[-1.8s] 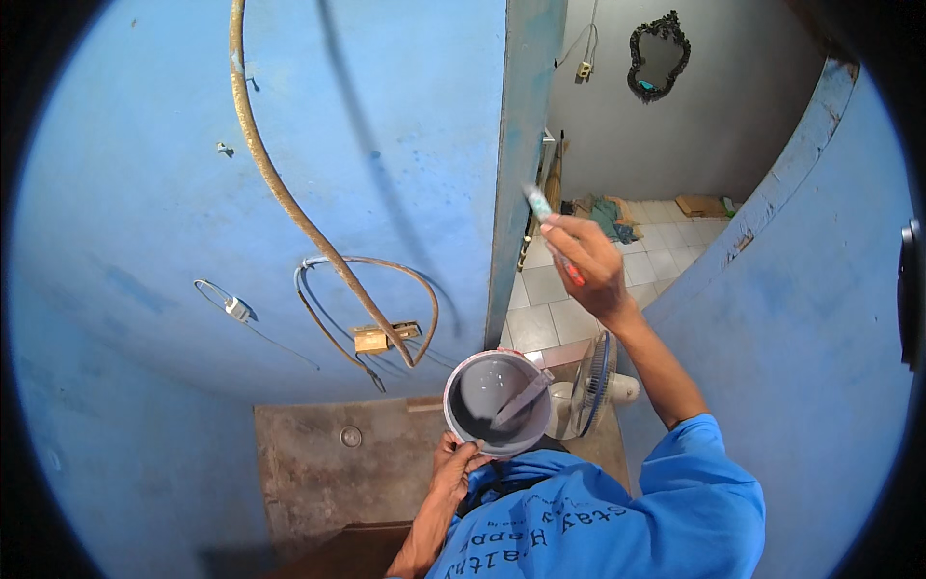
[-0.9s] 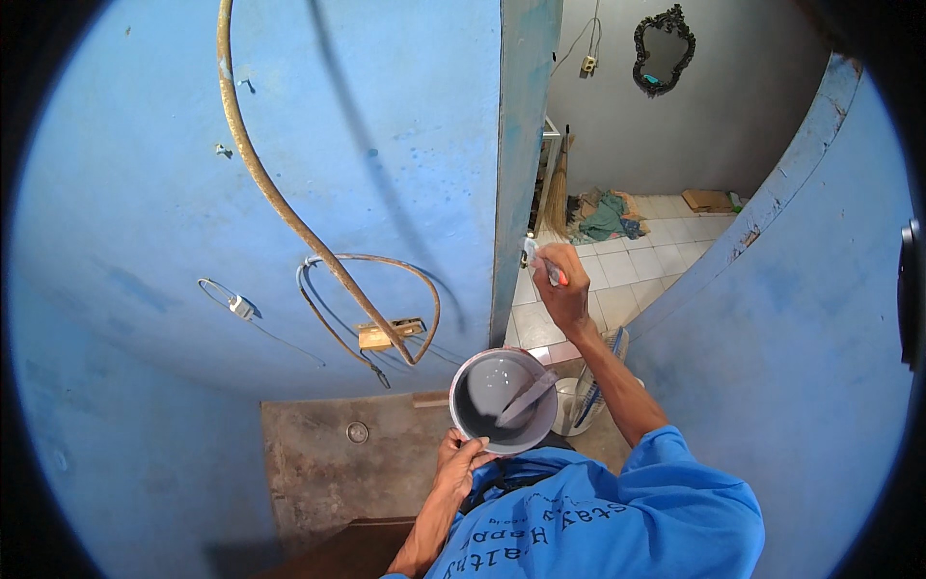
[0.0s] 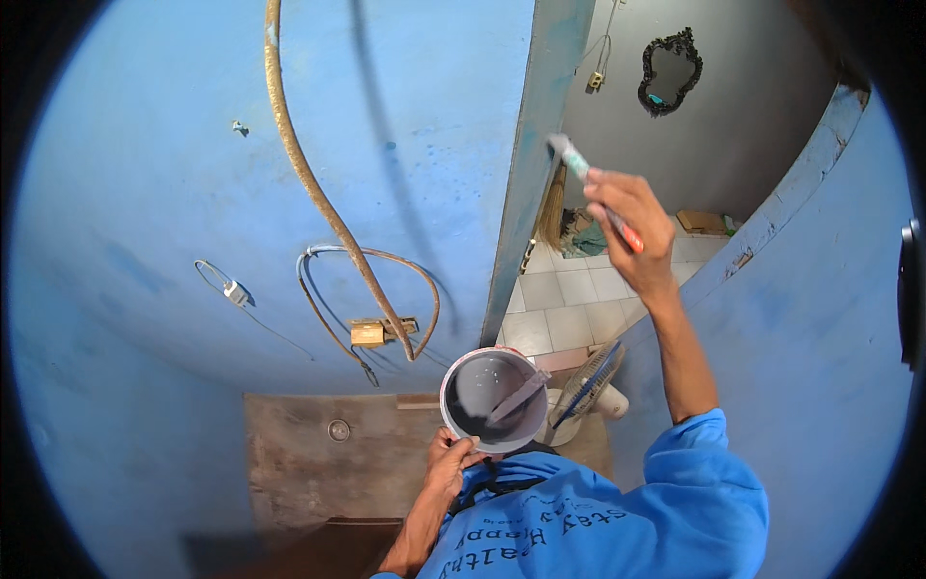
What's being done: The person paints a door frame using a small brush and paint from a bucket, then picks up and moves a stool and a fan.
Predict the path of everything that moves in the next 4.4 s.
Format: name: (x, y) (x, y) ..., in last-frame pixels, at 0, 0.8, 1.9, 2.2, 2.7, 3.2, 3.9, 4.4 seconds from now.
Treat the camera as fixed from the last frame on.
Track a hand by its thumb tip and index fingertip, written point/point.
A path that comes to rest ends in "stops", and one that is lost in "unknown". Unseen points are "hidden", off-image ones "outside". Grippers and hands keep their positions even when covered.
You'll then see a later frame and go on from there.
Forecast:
small paintbrush with orange-tipped handle: (595, 190) (542, 272) (612, 170) (571, 162) (557, 251) outside (517, 327) (570, 363)
paint bucket: (493, 401) (499, 399) (497, 396) (496, 396) (498, 396) (496, 392) (482, 411) (480, 416)
left hand: (474, 439)/(462, 433) (477, 438)/(462, 433) (475, 435)/(460, 431) (475, 434)/(460, 429) (477, 435)/(463, 430) (472, 431)/(461, 426) (460, 451)/(452, 442) (459, 448)/(446, 445)
right hand: (588, 214)/(588, 197) (545, 270)/(543, 261) (616, 174)/(612, 161) (571, 162)/(566, 151) (556, 253)/(553, 241) outside (517, 336)/(514, 327) (588, 361)/(582, 360)

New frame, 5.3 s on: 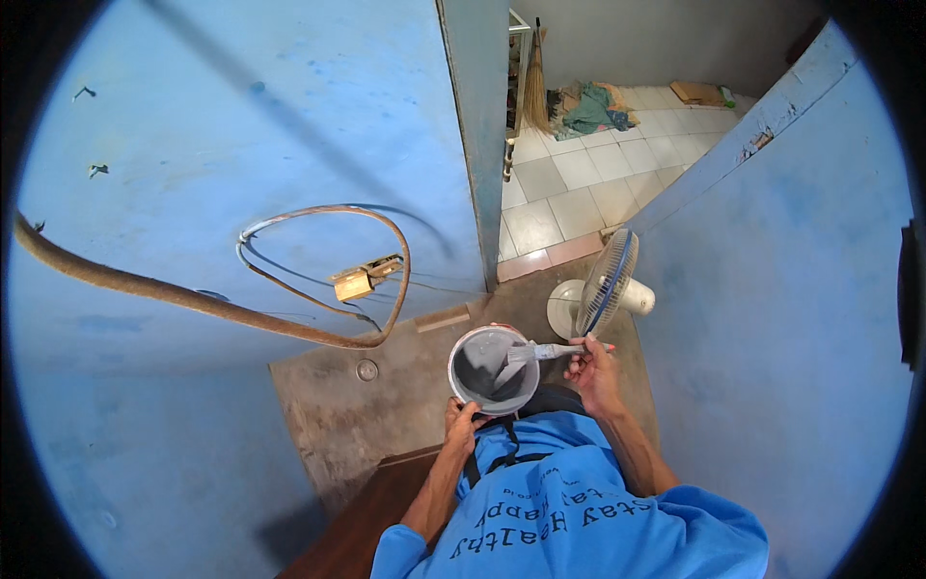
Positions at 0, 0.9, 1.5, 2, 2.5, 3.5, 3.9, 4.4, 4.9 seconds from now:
small paintbrush with orange-tipped handle: (557, 350) (541, 333) (523, 356) (533, 420) (543, 443) (591, 429) (615, 424) (623, 413) (584, 426)
paint bucket: (493, 371) (495, 357) (485, 348) (487, 397) (503, 423) (567, 414) (594, 412) (595, 407) (580, 413)
left hand: (478, 403)/(468, 397) (485, 391)/(475, 383) (480, 381)/(472, 376) (489, 425)/(483, 423) (502, 449)/(497, 446) (561, 437)/(555, 435) (588, 434)/(581, 427) (588, 429)/(582, 428) (573, 435)/(566, 435)
right hand: (593, 336)/(574, 342) (564, 320)/(552, 327) (535, 358)/(528, 352) (541, 423)/(535, 415) (549, 446)/(542, 440) (590, 437)/(589, 429) (614, 430)/(612, 422) (624, 418)/(622, 412) (590, 433)/(585, 427)

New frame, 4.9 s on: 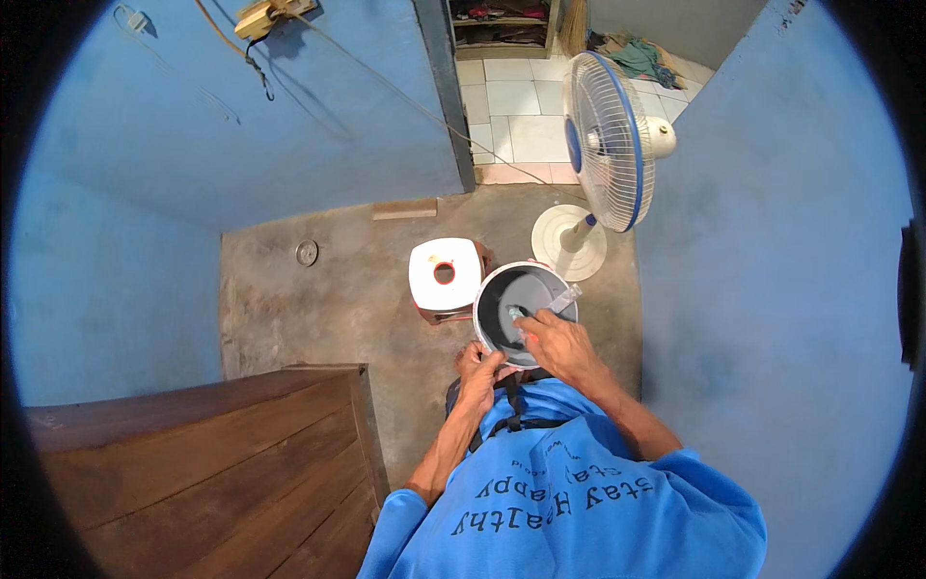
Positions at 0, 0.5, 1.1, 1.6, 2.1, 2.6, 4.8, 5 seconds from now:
small paintbrush with orange-tipped handle: (521, 321) (498, 325) (446, 324) (438, 313) (430, 305) (400, 350) (512, 340) (536, 318)
paint bucket: (525, 313) (471, 319) (452, 318) (459, 321) (463, 323) (423, 367) (530, 348) (553, 329)
red plastic stool with white seat: (446, 276) (446, 276) (446, 276) (446, 276) (446, 276) (439, 272) (848, 225) (848, 166)
left hand: (503, 351)/(491, 349) (450, 356)/(438, 353) (434, 355)/(425, 352) (440, 359)/(431, 353) (441, 361)/(433, 357) (408, 403)/(401, 390) (511, 383)/(503, 380) (534, 362)/(527, 358)
right hand: (529, 340)/(522, 324) (510, 335)/(506, 323) (452, 339)/(447, 321) (442, 332)/(437, 318) (433, 316)/(440, 304) (465, 288)/(467, 284) unknown

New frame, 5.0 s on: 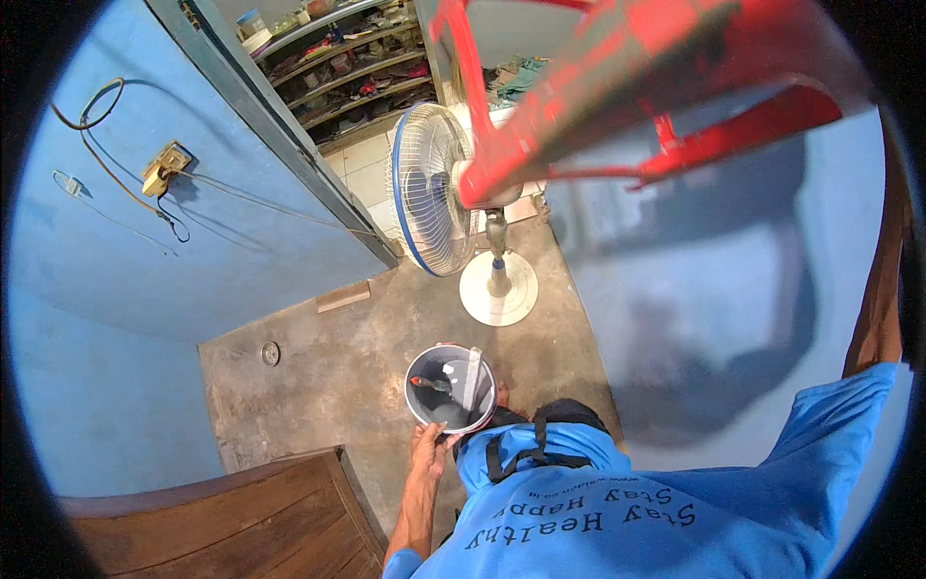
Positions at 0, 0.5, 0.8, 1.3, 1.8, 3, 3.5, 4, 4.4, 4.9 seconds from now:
small paintbrush with orange-tipped handle: (431, 384) (420, 373) (404, 367) (398, 371) (402, 387) (341, 364) (202, 265) (293, 106) (328, 98) (349, 85)
paint bucket: (450, 389) (436, 374) (420, 366) (416, 368) (418, 382) (356, 351) (229, 252) (309, 110) (340, 99) (360, 86)
red plastic stool with white seat: (651, 94) (553, 36) (520, 27) (505, 25) (507, 27) (483, 59) (482, 61) (482, 82) (491, 90) (501, 99)
left hand: (439, 423)/(433, 421) (432, 410)/(428, 407) (423, 399)/(416, 396) (420, 400)/(413, 397) (426, 415)/(418, 414) (365, 386)/(361, 385) (217, 297)/(229, 299) (299, 100)/(298, 110) (339, 94)/(333, 107) (361, 80)/(354, 96)
right hand: outside/(763, 26) outside outside outside outside (493, 18)/(504, 32) (492, 31)/(502, 43) (491, 57)/(501, 69) (488, 81)/(502, 89) (500, 97)/(514, 102)

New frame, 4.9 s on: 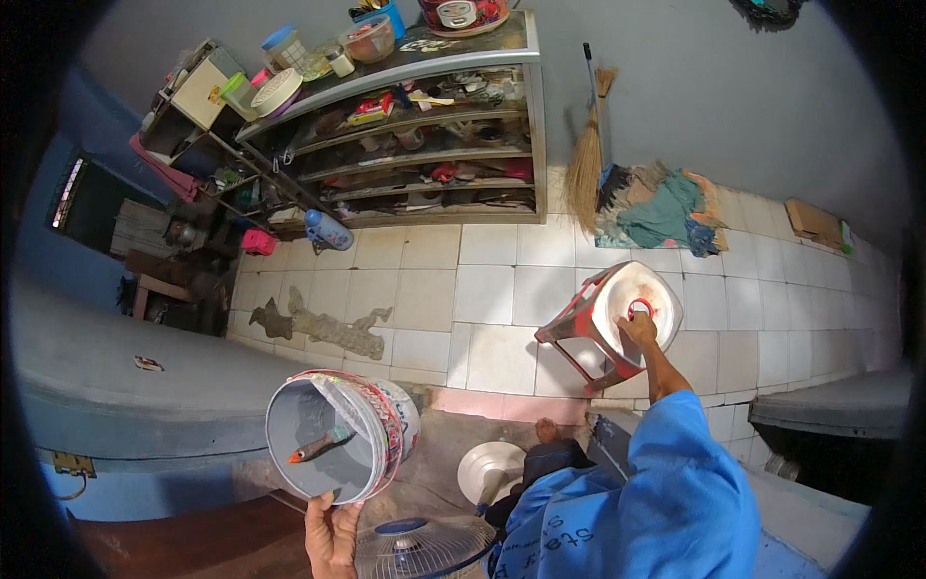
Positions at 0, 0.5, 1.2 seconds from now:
small paintbrush with orange-tipped handle: (320, 444) (340, 413) (437, 286)
paint bucket: (340, 437) (357, 410) (459, 293)
red plastic stool with white seat: (613, 323) (632, 315) (673, 293)
left hand: (324, 495)/(325, 476) (343, 464)/(346, 450) (441, 335)/(434, 325)
right hand: (614, 320)/(631, 326) (636, 315)/(652, 321) (677, 297)/(688, 310)

